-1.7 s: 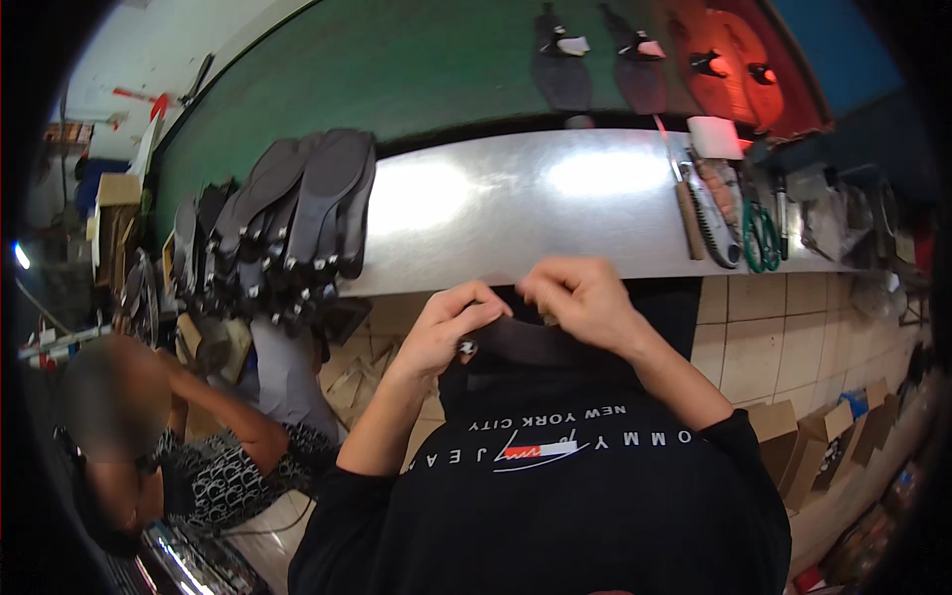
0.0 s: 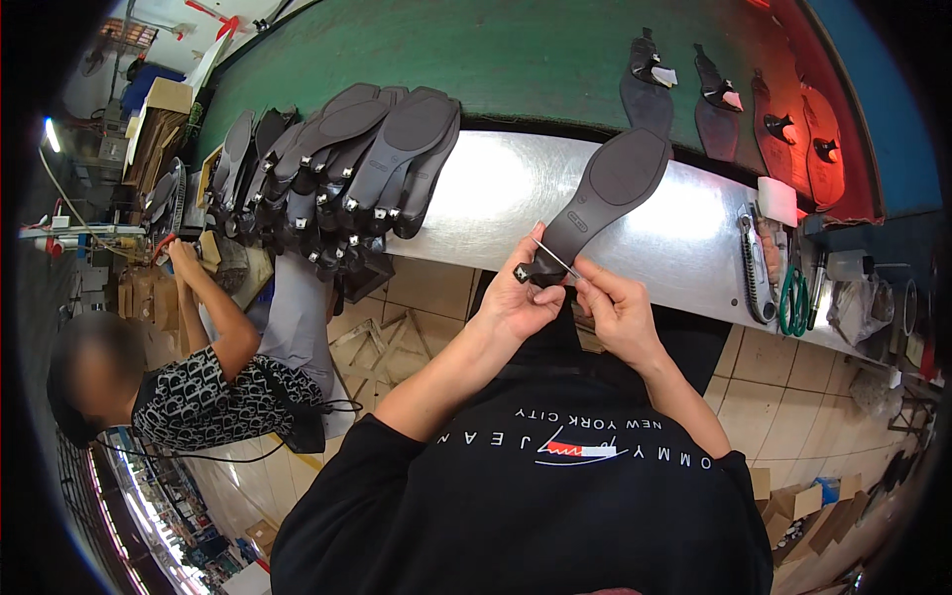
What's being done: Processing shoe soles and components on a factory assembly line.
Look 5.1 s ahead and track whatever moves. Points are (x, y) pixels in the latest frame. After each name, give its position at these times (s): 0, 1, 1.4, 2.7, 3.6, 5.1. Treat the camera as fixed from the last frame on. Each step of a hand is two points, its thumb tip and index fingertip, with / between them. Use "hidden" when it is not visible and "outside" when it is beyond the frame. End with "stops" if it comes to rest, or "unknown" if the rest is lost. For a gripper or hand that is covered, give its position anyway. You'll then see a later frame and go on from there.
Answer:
black heeled shoe sole: (598, 201) (622, 200) (526, 143) (538, 139) (227, 165) hidden
black heeled shoe sole: (646, 89) (646, 89) (646, 89) (646, 89) (646, 89) (624, 72)
wooden-handled metal awl: (580, 280) (577, 266) (506, 274) (554, 276) (699, 228) (728, 251)
left hand: (532, 225)/(548, 238) (477, 196)/(530, 229) (419, 187)/(427, 187) (486, 170)/(527, 198) (221, 189)/(216, 200) (610, 57)/(600, 40)
right hand: (580, 284)/(574, 247) (573, 256)/(557, 258) (524, 282)/(510, 269) (555, 288)/(561, 292) (707, 244)/(707, 223) (678, 247)/(678, 231)

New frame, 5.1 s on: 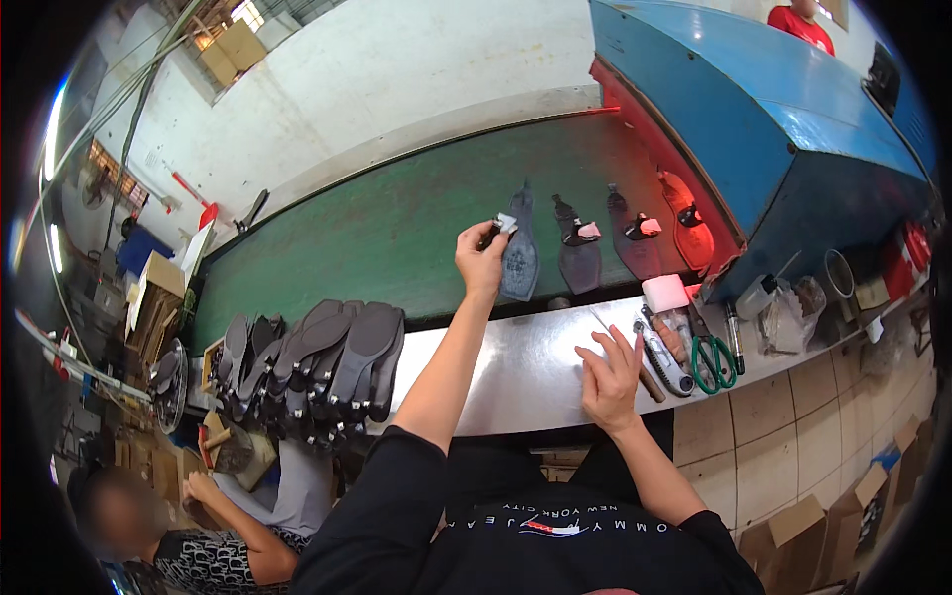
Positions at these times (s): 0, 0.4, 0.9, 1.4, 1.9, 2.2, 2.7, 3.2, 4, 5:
black heeled shoe sole: (518, 245) (550, 381) (515, 421) (513, 423) (515, 427) (512, 434) (519, 435) (519, 428) (522, 437) (524, 440)
left hand: (503, 238)/(494, 225) (494, 390)/(496, 369) (477, 422)/(475, 396) (484, 427)/(482, 398) (487, 436)/(486, 406) (480, 445)/(484, 417) (488, 446)/(499, 419) (494, 435)/(505, 404) (500, 439)/(510, 409) (489, 415)/(509, 414)
right hand: (587, 367)/(582, 356) (557, 373)/(541, 343) (528, 446)/(531, 403) (532, 444)/(521, 405) (530, 446)/(519, 408) (525, 449)/(513, 413) (524, 449)/(513, 415) (528, 444)/(526, 432) (531, 455)/(528, 443) (532, 445)/(536, 427)

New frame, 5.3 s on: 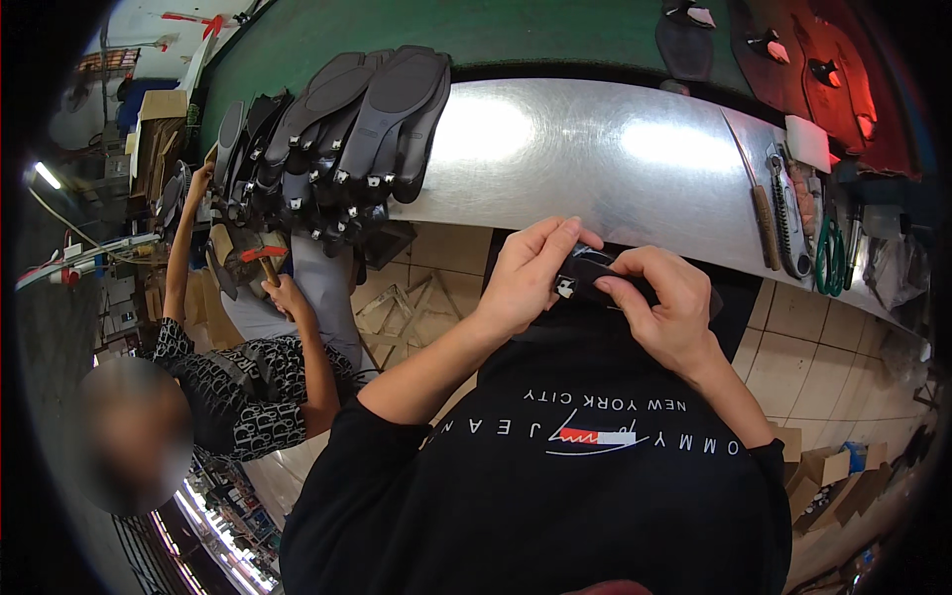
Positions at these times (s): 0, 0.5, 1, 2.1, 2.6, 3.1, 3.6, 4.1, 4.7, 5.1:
black heeled shoe sole: (598, 278) (600, 285) (596, 287) (556, 150) (604, 143) (609, 163) (613, 195) (635, 184) (515, 102) (526, 119)
wooden-handled metal awl: (756, 189) (756, 189) (756, 189) (689, 212) (587, 259) (590, 261) (598, 252) (550, 290) (572, 253) (573, 278)
left hand: (575, 225)/(597, 247) (585, 244)/(592, 266) (580, 267)/(585, 265) (503, 197)/(520, 193) (533, 182)/(557, 195) (506, 178)/(553, 191) (437, 187)/(538, 207) (445, 170)/(528, 198) (508, 162)/(521, 205) (492, 153)/(539, 163)
right hand: (610, 280)/(625, 270) (610, 282)/(626, 280) (606, 286)/(618, 267) (688, 227)/(676, 202) (593, 271)/(588, 213) (601, 261)/(590, 211) (603, 252)/(577, 240) (557, 303)/(557, 297) (581, 265)/(586, 262) (576, 289)/(564, 237)

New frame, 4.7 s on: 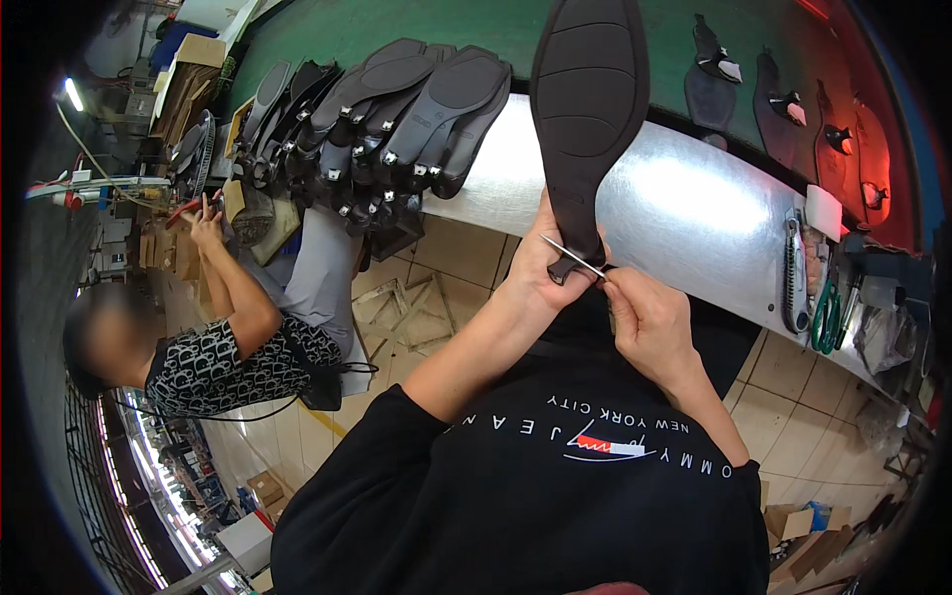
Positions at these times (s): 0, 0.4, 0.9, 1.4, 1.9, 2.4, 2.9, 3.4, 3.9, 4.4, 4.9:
black heeled shoe sole: (583, 126) (585, 144) (626, 181) (561, 148) (535, 115) (254, 108) (267, 84) (267, 84) hidden hidden hidden
black heeled shoe sole: (710, 79) (710, 79) (710, 79) (710, 79) (710, 79) (710, 79) (710, 79) (710, 79) (710, 79) (716, 63) (722, 291)
wooden-handled metal awl: (605, 277) (604, 300) (661, 261) (639, 271) (750, 296) (742, 262) (747, 223) (755, 221) (768, 238) stops
left hand: (558, 180)/(564, 223) (542, 168)/(584, 187) (607, 220)/(631, 200) (631, 278)/(626, 190) (579, 233)/(577, 162) (254, 137)/(258, 125) (264, 166)/(267, 147) (270, 106)/(262, 84) (696, 73)/(678, 36) (697, 86)/(694, 65) (647, 270)/(658, 247)
right hand: (610, 289)/(615, 288) (602, 311)/(602, 260) (666, 268)/(648, 221) (648, 273)/(635, 228) (761, 248)/(734, 217) (741, 246)/(736, 216) (750, 238)/(753, 207) (754, 235)/(759, 207) (721, 277)/(726, 249) (700, 265)/(701, 246) (760, 242)/(717, 190)

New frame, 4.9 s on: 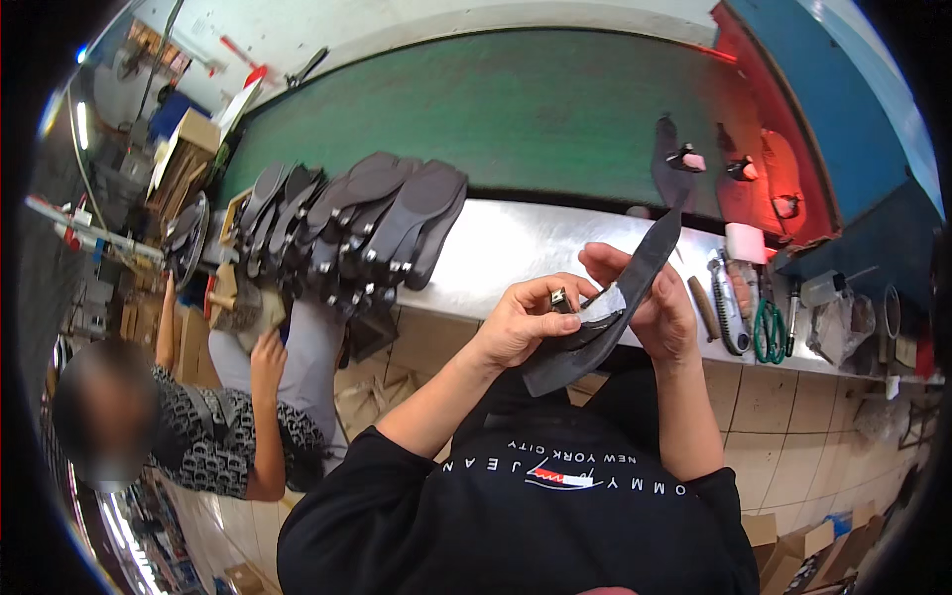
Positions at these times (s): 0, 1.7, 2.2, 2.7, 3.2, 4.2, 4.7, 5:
black heeled shoe sole: (613, 309) (559, 326) (561, 327) (566, 331) (568, 336) (573, 341) (576, 340) (571, 333)
left hand: (575, 322)/(582, 303) (528, 334)/(529, 303) (530, 338)/(532, 307) (533, 336)/(534, 307) (531, 344)/(536, 314) (526, 356)/(544, 327) (529, 353)/(553, 328) (530, 335)/(556, 306)
right hand: (661, 277)/(623, 249) (583, 365)/(580, 319) (583, 369)/(580, 320) (586, 369)/(581, 319) (586, 371)/(582, 320) (577, 365)/(573, 328) (573, 365)/(570, 324) (576, 356)/(573, 340)

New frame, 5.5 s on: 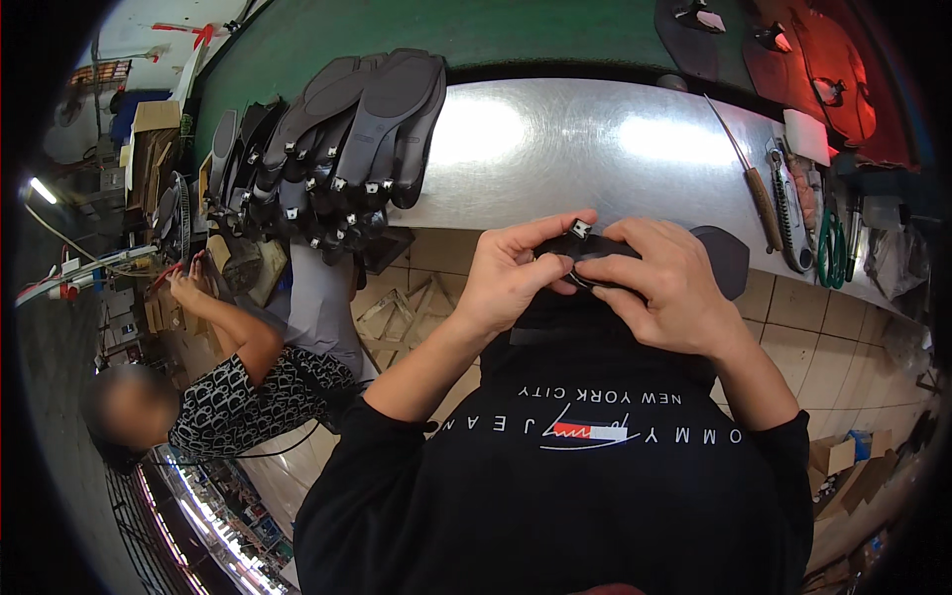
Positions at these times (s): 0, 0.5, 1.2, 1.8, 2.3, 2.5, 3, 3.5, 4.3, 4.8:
black heeled shoe sole: (613, 259) (610, 260) (612, 269) (602, 286) (593, 299) (604, 285) (532, 140) (581, 154) (635, 215) (625, 340)
wooden-handled metal awl: (750, 173) (750, 173) (750, 173) (750, 173) (750, 173) (750, 173) (703, 207) (580, 251) (586, 283) (572, 330)
left hand: (566, 261)/(586, 215) (569, 255)/(589, 216) (549, 215)/(582, 225) (573, 249)/(581, 262) (569, 273)/(578, 269) (534, 249)/(547, 239) (479, 196)/(501, 189) (522, 199)/(538, 210) (456, 227)/(535, 233) (394, 322)/(527, 290)
right hand: (614, 289)/(599, 267) (603, 292)/(606, 268) (602, 272)/(615, 252) (596, 278)/(616, 273) (593, 290)/(601, 285) (645, 208)/(646, 197) (690, 206)/(679, 173) (585, 254)/(568, 214) (582, 282)/(555, 249) (588, 329)/(579, 322)

